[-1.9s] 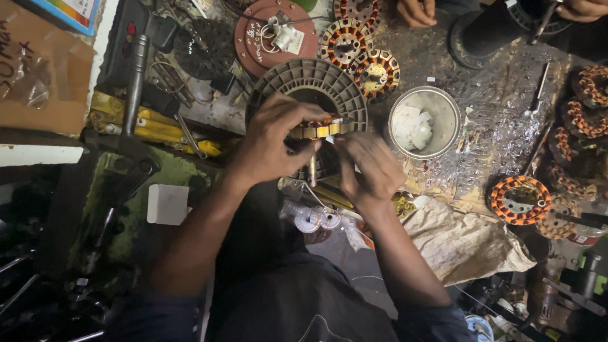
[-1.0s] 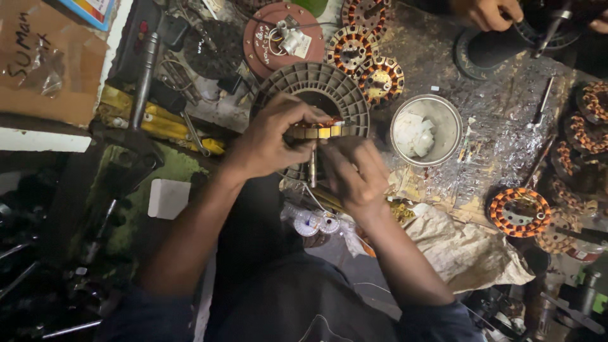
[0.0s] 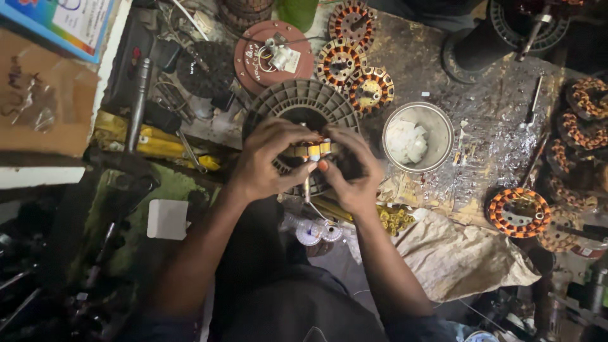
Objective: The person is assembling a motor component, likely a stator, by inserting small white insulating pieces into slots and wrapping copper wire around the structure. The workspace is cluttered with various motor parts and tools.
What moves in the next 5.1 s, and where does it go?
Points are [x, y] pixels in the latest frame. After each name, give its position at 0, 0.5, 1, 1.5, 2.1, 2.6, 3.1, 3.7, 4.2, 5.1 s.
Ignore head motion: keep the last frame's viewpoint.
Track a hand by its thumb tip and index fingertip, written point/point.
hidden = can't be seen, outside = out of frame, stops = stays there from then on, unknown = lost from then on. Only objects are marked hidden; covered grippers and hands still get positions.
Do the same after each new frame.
copper-wound stator with shaft: [308, 150] [305, 136] [320, 147] [319, 169] [315, 157] stops
small white insulating piece: hidden hidden [373, 174] [360, 198] [344, 225] [338, 236] [347, 225] [352, 177] [340, 164] [332, 163]
left hand: [310, 163]/[312, 135] [311, 156]/[310, 133] [310, 158]/[309, 135] [305, 167]/[278, 119] [341, 238]/[341, 225] [332, 236]/[335, 224] [335, 238]/[341, 223] [327, 176]/[308, 138] [321, 161]/[331, 138] [319, 165]/[334, 139]
right hand: [323, 162]/[333, 135] [321, 152]/[332, 134] [355, 192]/[365, 180] [367, 196]/[368, 186] [349, 226]/[352, 216] [344, 239]/[341, 229] [348, 230]/[350, 220] [355, 183]/[361, 177] [351, 172]/[351, 167] [339, 172]/[343, 163]

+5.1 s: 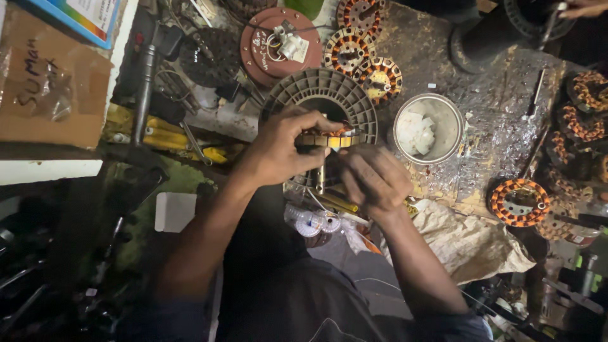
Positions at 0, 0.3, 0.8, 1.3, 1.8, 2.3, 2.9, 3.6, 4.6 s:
copper-wound stator with shaft: [324, 140] [325, 138] [327, 143] [325, 140] [331, 133] [331, 114] [334, 127] [341, 142] [336, 146]
left hand: [323, 152]/[338, 125] [326, 154]/[339, 126] [321, 155]/[338, 128] [320, 149]/[323, 128] [328, 152]/[329, 123] [333, 147]/[331, 124] [321, 142]/[326, 97] [320, 148]/[336, 111] [322, 150]/[334, 114]
right hand: [344, 158]/[348, 149] [339, 158]/[344, 149] [338, 170]/[330, 154] [340, 151]/[345, 132] [339, 150]/[355, 127] [343, 143]/[359, 130] [442, 125]/[442, 111] [411, 122]/[425, 124] [426, 123]/[430, 124]

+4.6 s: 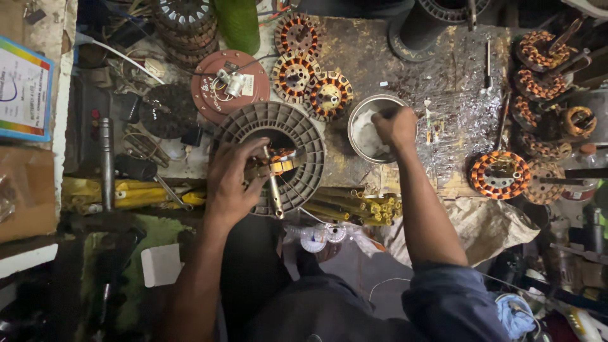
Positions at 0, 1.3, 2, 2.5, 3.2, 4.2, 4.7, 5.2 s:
small white insulating piece: hidden [353, 183] [337, 238] [333, 247] [333, 243] [309, 195] [297, 175] [289, 179]
left hand: [266, 171]/[261, 139] [275, 192]/[228, 149] [330, 246]/[330, 235] [328, 251]/[327, 241] [325, 257]/[327, 241] [283, 182]/[256, 147] [274, 175]/[276, 157] [276, 182]/[278, 158]
right hand: [374, 116]/[380, 116] [358, 176]/[355, 182] [340, 242]/[339, 231] [343, 250]/[336, 241] [339, 246]/[336, 237] [318, 199]/[319, 191] [305, 177]/[306, 175] [303, 183]/[300, 177]

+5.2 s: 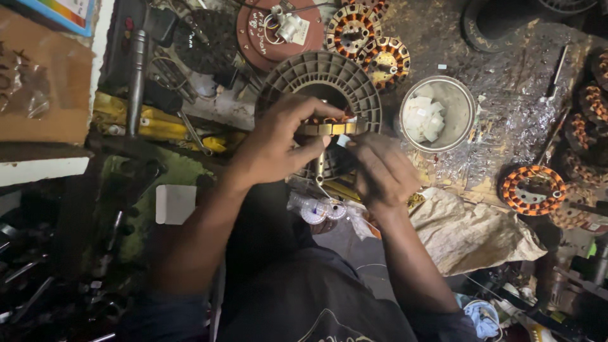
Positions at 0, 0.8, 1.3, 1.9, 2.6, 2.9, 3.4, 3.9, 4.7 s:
copper-wound stator with shaft: [325, 128] [326, 129] [325, 128] [328, 122] [328, 137] [325, 146] [322, 155] [326, 154] [326, 126]
small white insulating piece: [343, 141] [338, 138] [335, 135] [331, 132] hidden hidden hidden hidden hidden
left hand: [328, 140]/[338, 114] [324, 144]/[334, 118] [326, 140]/[337, 114] [322, 139]/[319, 113] [327, 171]/[324, 137] [322, 177]/[321, 148] [323, 186]/[320, 159] [330, 177]/[333, 155] [325, 136]/[329, 110]
right hand: [357, 148]/[357, 141] [337, 145]/[346, 139] [341, 154]/[338, 139] [344, 140]/[346, 116] [336, 162]/[351, 144] [333, 171]/[348, 155] [336, 177]/[348, 163] [342, 176]/[355, 161] [340, 136]/[356, 118]

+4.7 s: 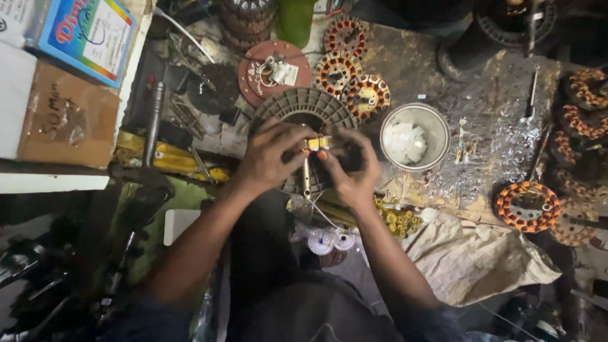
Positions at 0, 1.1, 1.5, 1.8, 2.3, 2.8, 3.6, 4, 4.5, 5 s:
small white insulating piece: hidden hidden hidden [366, 157] [360, 200] [352, 221] [353, 216] [351, 223] [335, 169] [330, 163]
left hand: [311, 154]/[311, 131] [295, 141]/[294, 124] [304, 149]/[298, 121] [306, 155]/[286, 111] [343, 230]/[341, 211] [346, 225]/[347, 213] [345, 228]/[349, 210] [341, 233]/[344, 218] [310, 156]/[306, 125] [304, 149]/[317, 132]
right hand: [324, 153]/[335, 136] [357, 198]/[363, 179] [363, 179]/[363, 171] [365, 174]/[369, 171] [367, 206]/[368, 196] [359, 227]/[354, 218] [357, 223]/[360, 213] [356, 232]/[357, 220] [340, 176]/[348, 172] [315, 168]/[310, 150]

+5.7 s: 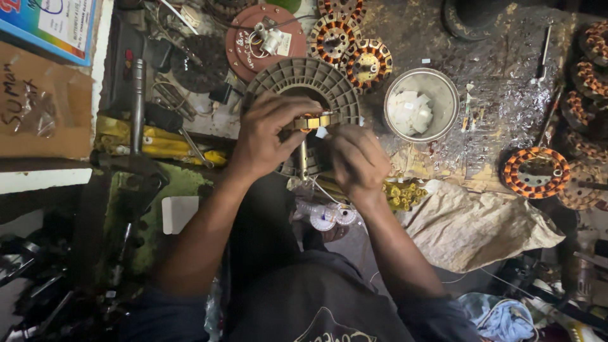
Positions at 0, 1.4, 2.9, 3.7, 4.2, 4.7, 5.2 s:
copper-wound stator with shaft: [308, 122] [304, 119] [307, 121] [303, 123] [306, 117] [305, 123] [294, 115]
left hand: [304, 133]/[314, 108] [305, 136]/[312, 105] [308, 136]/[307, 105] [308, 130]/[304, 105] [310, 126]/[306, 103] [312, 136]/[303, 108] [341, 224]/[336, 211]
right hand: [332, 139]/[336, 136] [315, 139]/[318, 129] [319, 136]/[327, 105] [315, 126]/[328, 105] [333, 173]/[341, 165] [375, 164]/[373, 153] [358, 211]/[357, 204]

